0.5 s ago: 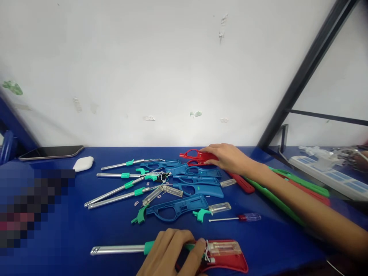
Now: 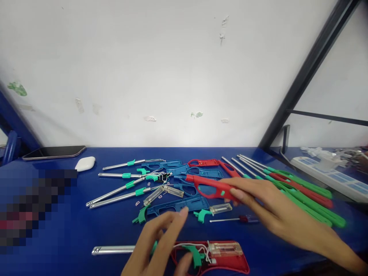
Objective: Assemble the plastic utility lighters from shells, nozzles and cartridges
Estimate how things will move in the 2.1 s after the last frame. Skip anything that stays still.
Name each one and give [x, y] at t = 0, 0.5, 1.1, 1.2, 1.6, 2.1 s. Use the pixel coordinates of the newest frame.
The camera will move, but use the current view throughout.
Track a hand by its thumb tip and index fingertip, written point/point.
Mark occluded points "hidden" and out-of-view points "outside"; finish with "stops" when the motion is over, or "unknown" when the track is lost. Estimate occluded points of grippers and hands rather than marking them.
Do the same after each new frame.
red lighter shell cover: [214, 187] [206, 235] [204, 251] [203, 250] [203, 250] [206, 254]
right hand: [234, 194]/[217, 184] [216, 255]/[202, 222] [218, 268]/[209, 240] [216, 268]/[208, 238] [216, 269]/[208, 237] [219, 261]/[205, 235]

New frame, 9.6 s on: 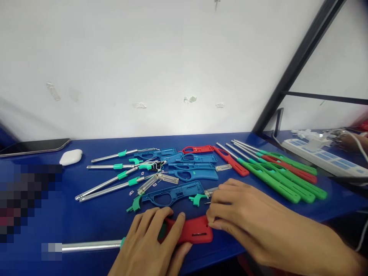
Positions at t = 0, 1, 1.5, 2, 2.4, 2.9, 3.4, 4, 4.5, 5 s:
small screwdriver with red and purple handle: [232, 200] [232, 200] [232, 200] [254, 190] [247, 218] [230, 212] [225, 213] [221, 216] [219, 215] [220, 217]
right hand: [216, 220]/[213, 234] [204, 225]/[216, 230] [241, 194]/[241, 187] [272, 181]/[268, 181] [286, 206]/[276, 203] [256, 207]/[246, 205] [240, 213]/[230, 209] [225, 216]/[217, 207] [221, 212]/[209, 204] [227, 216]/[211, 207]

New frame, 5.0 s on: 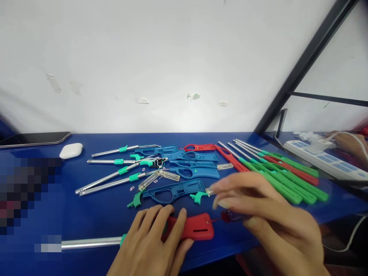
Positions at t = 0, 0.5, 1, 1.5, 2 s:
small screwdriver with red and purple handle: [228, 216] [226, 208] [226, 212] [227, 215] [229, 215]
right hand: [233, 215]/[219, 205] [229, 206]/[221, 195] [224, 211]/[215, 201] [221, 217]/[222, 200] [236, 213]/[224, 208]

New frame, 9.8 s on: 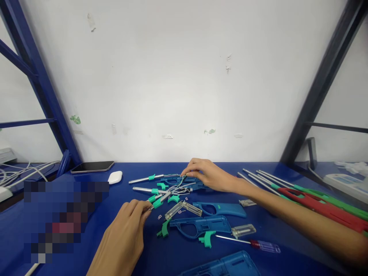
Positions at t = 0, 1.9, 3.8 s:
blue lighter shell half: [223, 267] hidden outside
metal nozzle with green collar and wires: [157, 203] outside [155, 273]
left hand: [146, 210]/[151, 211] outside/[166, 263] [178, 271]/outside

